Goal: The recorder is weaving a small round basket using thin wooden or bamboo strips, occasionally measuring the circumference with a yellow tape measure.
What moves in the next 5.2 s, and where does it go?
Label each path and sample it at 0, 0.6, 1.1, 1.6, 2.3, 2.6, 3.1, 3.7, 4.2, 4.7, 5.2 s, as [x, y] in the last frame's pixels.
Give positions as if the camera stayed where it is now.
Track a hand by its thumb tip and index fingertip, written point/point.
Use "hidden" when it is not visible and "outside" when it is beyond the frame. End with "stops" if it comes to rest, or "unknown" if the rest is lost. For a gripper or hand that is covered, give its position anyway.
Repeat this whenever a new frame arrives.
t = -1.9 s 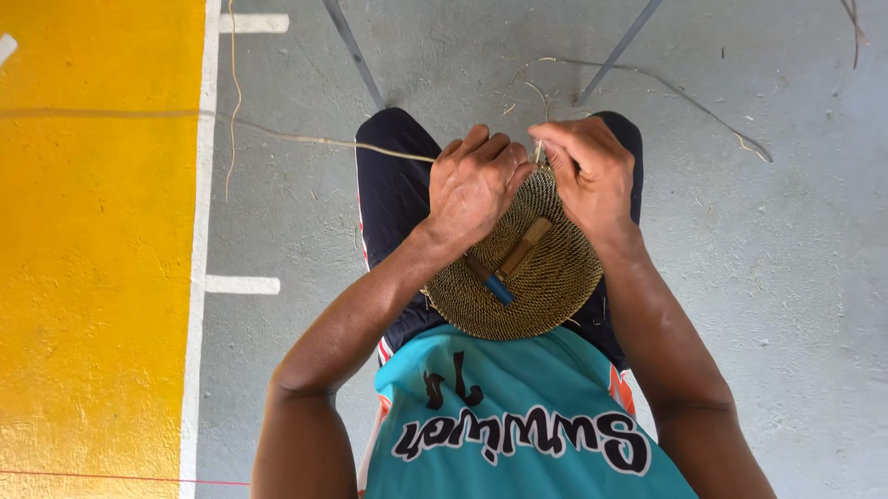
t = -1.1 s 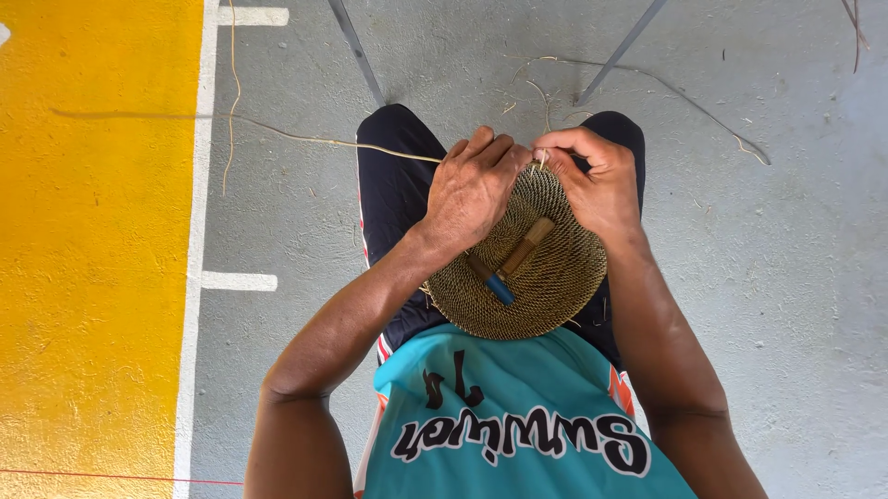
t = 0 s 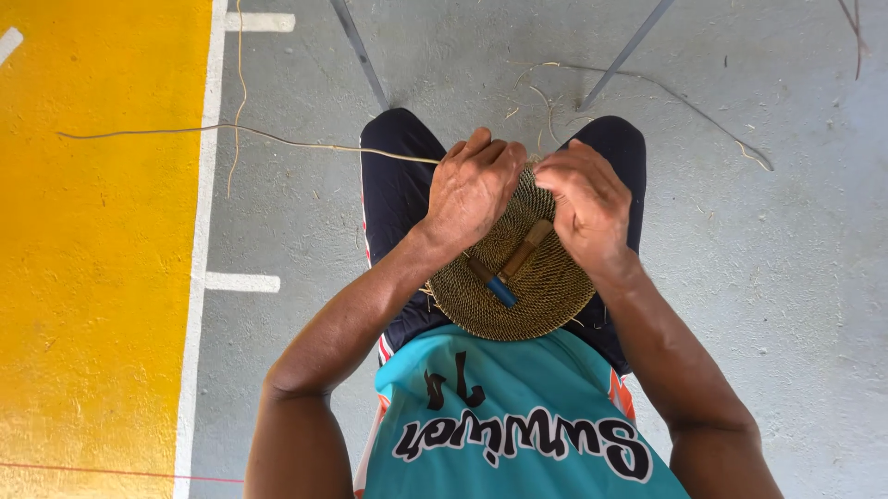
long rim core strip: [257, 132] [272, 148] [239, 137] [233, 145] [267, 151] [215, 140] [279, 48] [235, 128] [258, 169] [357, 139] [247, 116]
left hand: [519, 168]/[514, 160] [529, 173]/[512, 163] [523, 171]/[511, 160] [505, 174]/[509, 158] [509, 174]/[528, 144] [508, 169]/[525, 129] [527, 172]/[553, 127] [514, 185]/[498, 169] [520, 197]/[502, 188] [514, 170]/[527, 148] [523, 170]/[528, 158]
right hand: [547, 173]/[538, 175] [546, 122]/[550, 114] [533, 152]/[527, 138] [533, 150]/[534, 144] [534, 176]/[531, 165] [527, 197]/[526, 198] [548, 177]/[555, 159] [553, 177]/[576, 175] [535, 181]/[577, 181] [556, 186]/[576, 155] [549, 161]/[552, 156]

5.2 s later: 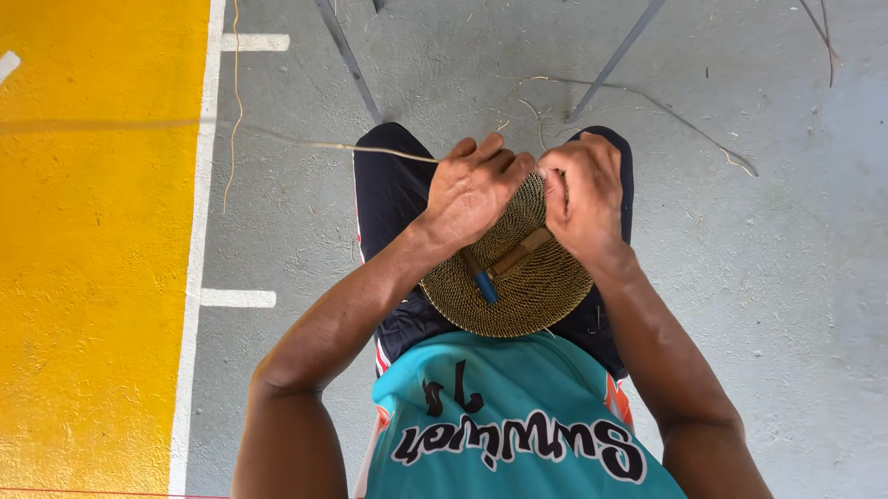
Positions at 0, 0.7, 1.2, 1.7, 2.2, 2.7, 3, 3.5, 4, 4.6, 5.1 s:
long rim core strip: [243, 126] [230, 151] [229, 162] [232, 162] [233, 166] [231, 167] [232, 170] [228, 169] [236, 175] [229, 178] [229, 144]
left hand: [514, 176]/[518, 165] [530, 172]/[516, 168] [528, 176]/[513, 163] [507, 180]/[512, 162] [506, 182]/[517, 160] [507, 181]/[516, 160] [507, 181]/[514, 161] [502, 179]/[508, 164] [497, 169]/[501, 157] [507, 179]/[513, 158] [510, 172]/[497, 151]
right hand: [539, 167]/[542, 162] [542, 154]/[550, 133] [531, 169]/[531, 151] [536, 169]/[541, 151] [536, 167]/[536, 155] [531, 173]/[535, 156] [531, 175]/[532, 159] [530, 177]/[533, 164] [523, 200]/[532, 197] [536, 158]/[539, 153] [520, 170]/[525, 158]

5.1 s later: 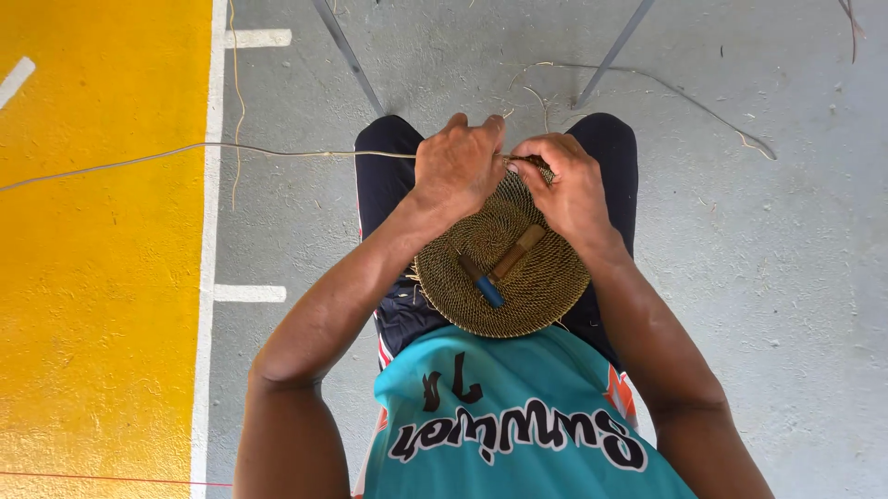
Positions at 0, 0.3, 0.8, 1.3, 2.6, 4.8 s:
round woven basket: [505, 254] [506, 253] [509, 249] [507, 245] [507, 250] [504, 234]
blue-handled awl: [484, 284] [484, 284] [484, 284] hidden [496, 219] [455, 149]
long rim core strip: [222, 144] [222, 167] [229, 150] [228, 180] [239, 168] [250, 141]
left hand: [505, 166]/[491, 145] [494, 154]/[491, 132] [498, 162]/[493, 157] [489, 153]/[490, 148] [487, 170]/[491, 152] [503, 162]/[488, 139]
right hand: [514, 164]/[519, 152] [517, 163]/[525, 153] [515, 148]/[522, 145] [467, 283]/[480, 256] [500, 194]/[505, 190] unknown

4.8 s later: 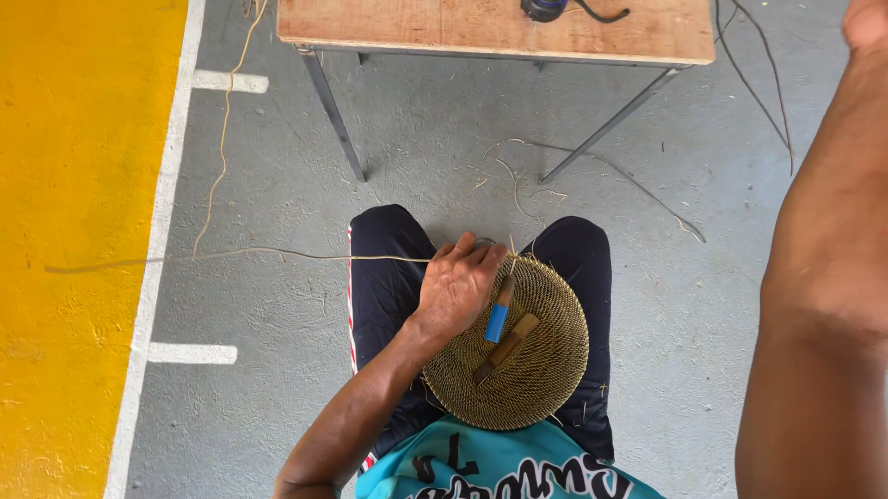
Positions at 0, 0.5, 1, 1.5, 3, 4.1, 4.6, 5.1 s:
round woven basket: [505, 341] [510, 351] [510, 358] [511, 364] [519, 346] stops
wooden-handled knife: [506, 347] [506, 347] [506, 347] [506, 347] [506, 347] [543, 277] [543, 274] [577, 258]
long rim core strip: [250, 249] [251, 268] [248, 272] [272, 287] [309, 275] stops
thin pale weaving strip: hidden [649, 116] [804, 288] [531, 294] [441, 401] [328, 370] [512, 267] [512, 255]
left hand: [510, 276]/[497, 253] [515, 288]/[504, 262] [506, 275]/[510, 250] [516, 276]/[513, 251] [484, 274]/[477, 268] [501, 275]/[493, 268] [503, 287]/[499, 275] [491, 276]/[482, 273]

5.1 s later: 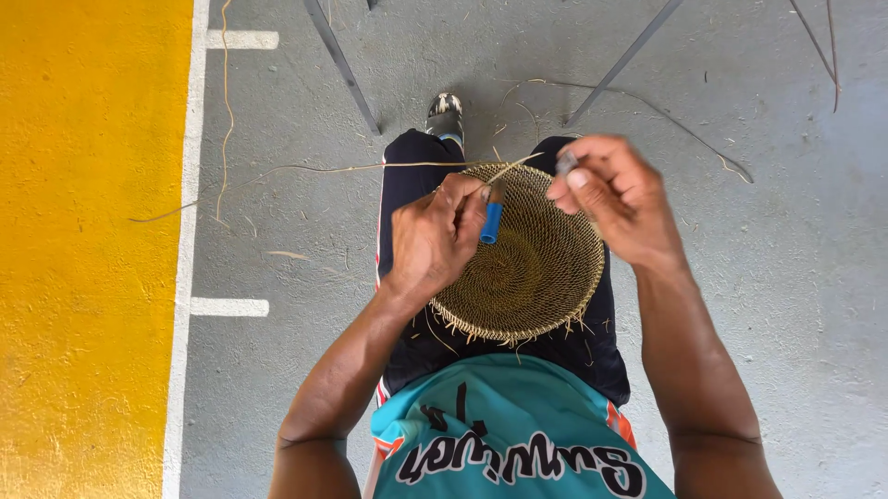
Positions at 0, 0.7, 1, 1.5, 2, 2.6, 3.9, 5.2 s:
wooden-handled knife: [572, 173] [538, 207] [539, 207] [543, 206] [557, 200] [555, 238] [561, 214] [564, 238]
thin pale weaving strip: [502, 171] [523, 210] [524, 210] [522, 212] [524, 211] [521, 207] [509, 192] [497, 173]
left hand: [482, 193]/[474, 191] [506, 220]/[511, 233] [505, 221]/[510, 235] [503, 222]/[509, 236] [501, 227]/[506, 239] [508, 220]/[504, 221] [493, 214]/[489, 207] [476, 191]/[475, 199]
right hand: [571, 175]/[565, 157] [547, 202]/[548, 181] [548, 198]/[551, 179] [549, 199]/[552, 181] [563, 192]/[564, 177] [533, 211]/[524, 201] [545, 185]/[538, 170] [529, 190]/[519, 164]

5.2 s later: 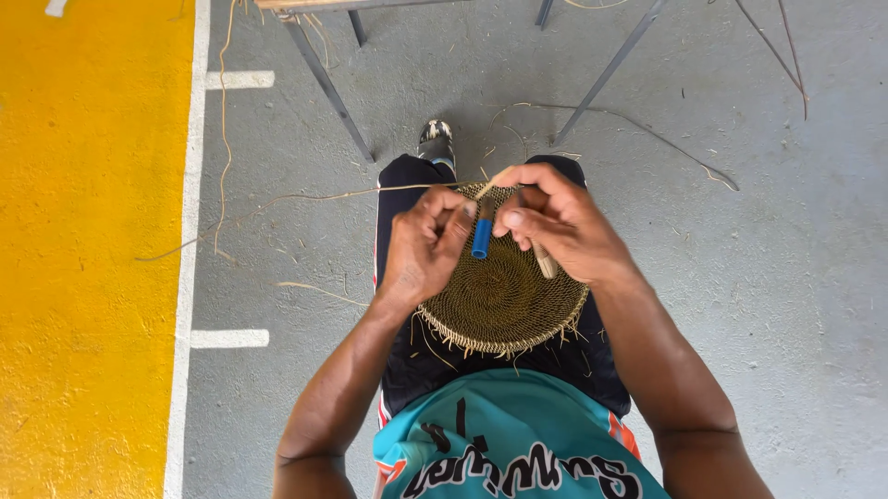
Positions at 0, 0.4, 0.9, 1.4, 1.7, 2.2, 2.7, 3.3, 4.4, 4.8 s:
blue-handled awl: [481, 231] [481, 231] [481, 231] [481, 231] [481, 231] [491, 242] [500, 253] [502, 284] stops
wooden-handled knife: [538, 249] [556, 244] hidden hidden hidden hidden hidden hidden hidden hidden
long rim core strip: [298, 195] [298, 195] [298, 195] [298, 195] [298, 195] [298, 195] [250, 186] [228, 172] [244, 219] [215, 248]
thin pale weaving strip: [484, 190] [492, 213] [482, 231] [479, 210] [473, 211] [511, 96] [505, 118] [601, 119] [540, 151] [645, 314]
left hand: [465, 208]/[465, 216] [468, 236]/[466, 243] [462, 245]/[459, 246] [459, 232]/[455, 229] [459, 214]/[450, 203] [493, 242]/[486, 234] [509, 201]/[508, 174] [494, 200]/[503, 184] [486, 203]/[504, 180] [476, 192]/[492, 172]
right hand: [515, 204]/[505, 180] [525, 191]/[524, 185] unknown

